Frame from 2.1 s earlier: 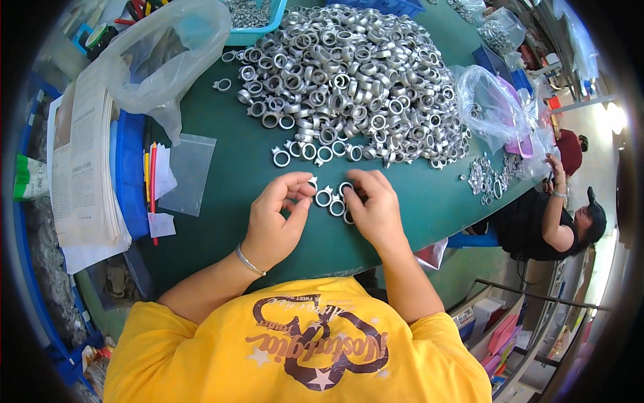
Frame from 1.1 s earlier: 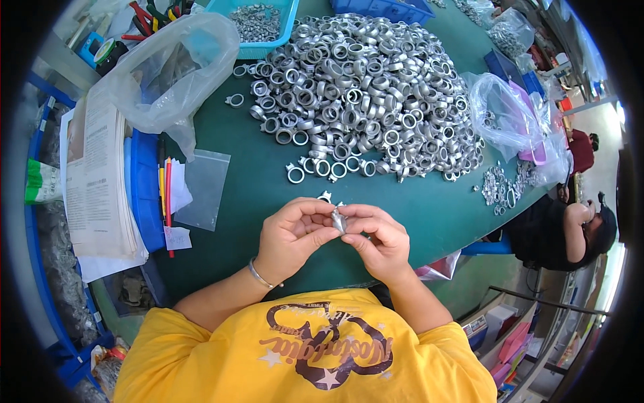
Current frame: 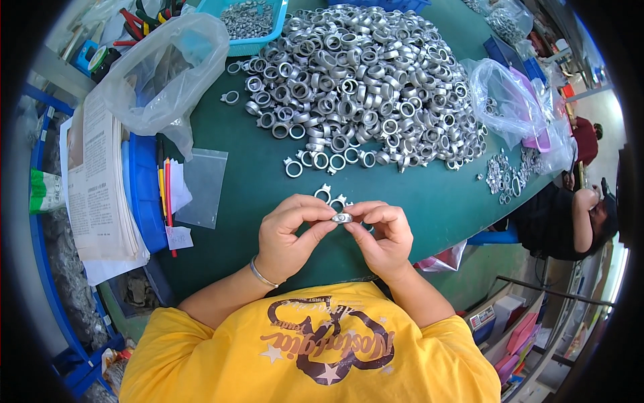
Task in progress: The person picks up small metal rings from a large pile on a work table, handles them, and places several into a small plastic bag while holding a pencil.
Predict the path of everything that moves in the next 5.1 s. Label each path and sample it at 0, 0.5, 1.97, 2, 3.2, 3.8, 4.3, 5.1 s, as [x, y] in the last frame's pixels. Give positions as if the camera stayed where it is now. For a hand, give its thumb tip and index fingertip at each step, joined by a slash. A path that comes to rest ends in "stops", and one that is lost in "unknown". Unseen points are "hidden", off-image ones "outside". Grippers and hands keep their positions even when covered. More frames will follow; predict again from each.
silver metal ring: [337, 206] [337, 206] [343, 215] [343, 215] [342, 218] [345, 214] [325, 211] [323, 203]
left hand: [333, 225]/[331, 214] [330, 223]/[329, 212] [328, 216]/[329, 210] [328, 217]/[329, 211] [337, 230]/[334, 221] [330, 221]/[332, 212] [319, 211]/[330, 190] [308, 204]/[324, 182]
right hand: [349, 226]/[365, 218] [342, 228]/[351, 215] [343, 215]/[342, 201] [343, 215]/[342, 201] [348, 225]/[346, 206] [353, 225]/[368, 199] [344, 211]/[345, 197] [337, 215]/[342, 193]

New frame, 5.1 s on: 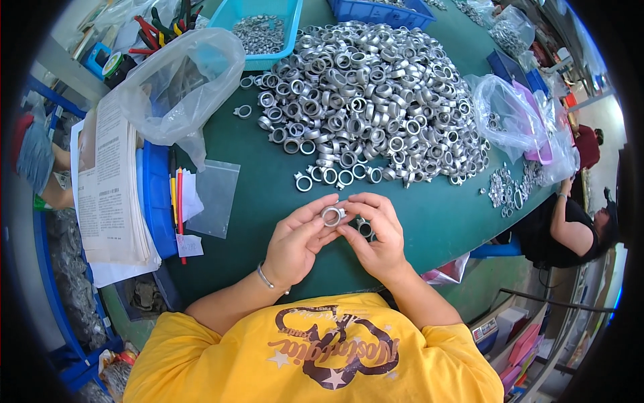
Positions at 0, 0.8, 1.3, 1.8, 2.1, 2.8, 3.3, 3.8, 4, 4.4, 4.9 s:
silver metal ring: [331, 217] [348, 228] hidden hidden hidden hidden hidden hidden hidden hidden hidden
silver metal ring: hidden hidden hidden hidden hidden [325, 193] [332, 206] [335, 209] [335, 211] [332, 209] [509, 123]
left hand: [317, 217]/[332, 196] [330, 224]/[341, 222] [301, 203]/[293, 170] [311, 212]/[304, 182] [310, 209]/[301, 181] [315, 206]/[313, 184] [319, 210]/[324, 198] [322, 217]/[321, 201] [322, 216]/[320, 200] [323, 215]/[324, 203] [323, 213]/[323, 195]
right hand: [344, 228]/[350, 207] [368, 217]/[364, 216] [399, 172]/[393, 162] [342, 215]/[337, 205] [331, 170]/[333, 165] [334, 202]/[333, 194] [338, 214]/[337, 202] [338, 219]/[345, 202] [339, 221]/[345, 202] [340, 224]/[337, 217] [505, 126]/[511, 121]

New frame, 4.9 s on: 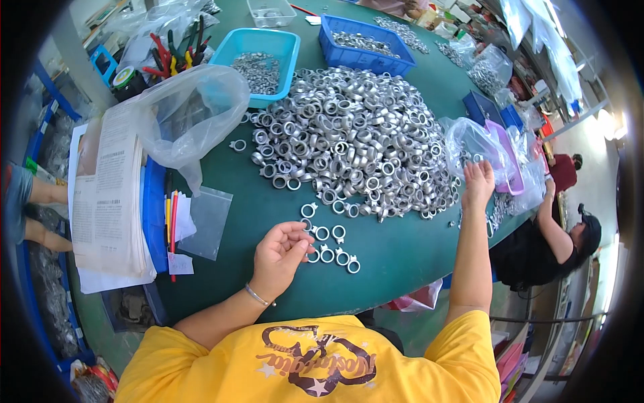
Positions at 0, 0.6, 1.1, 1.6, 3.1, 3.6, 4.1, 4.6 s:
left hand: [304, 242]/[304, 226] [275, 228]/[254, 193] [297, 240]/[294, 213] [297, 241]/[300, 224] [318, 261]/[318, 253] stops
right hand: [473, 163]/[479, 158] [286, 208]/[282, 185] [314, 267]/[309, 239] [334, 195]/[341, 195] [324, 259]/[326, 239] [326, 260]/[320, 243] [326, 261]/[321, 243] [326, 259]/[328, 242]

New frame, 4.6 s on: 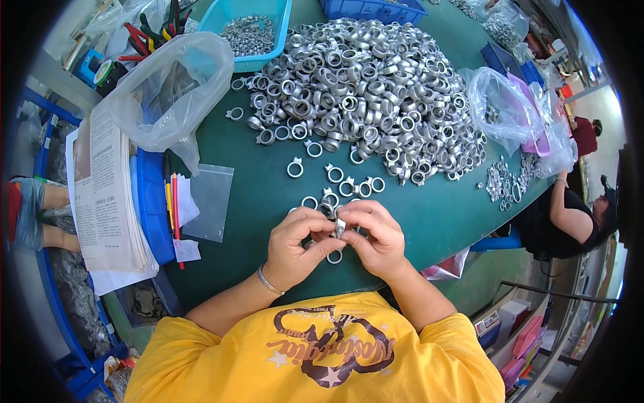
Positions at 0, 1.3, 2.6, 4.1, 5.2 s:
silver metal ring: [339, 229] [313, 230] hidden [309, 239] [309, 230]
silver metal ring: [377, 185] [382, 186] [349, 233] [352, 234] [352, 218]
left hand: [336, 239]/[333, 228] [314, 211]/[324, 210] [332, 233]/[337, 222] [335, 241]/[334, 227] [331, 228]/[332, 225]
right hand: [343, 232]/[344, 213] [380, 195]/[383, 188] [357, 238]/[365, 226] [354, 244]/[355, 221] [354, 230]/[359, 223]

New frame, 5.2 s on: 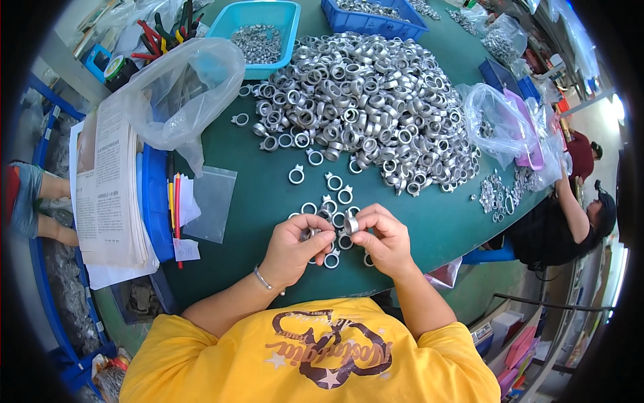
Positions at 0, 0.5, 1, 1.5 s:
silver metal ring: [350, 223] [343, 234] stops
right hand: [351, 235]/[356, 229] [343, 243]/[348, 236] [348, 241]/[358, 228] [352, 244]/[371, 231]

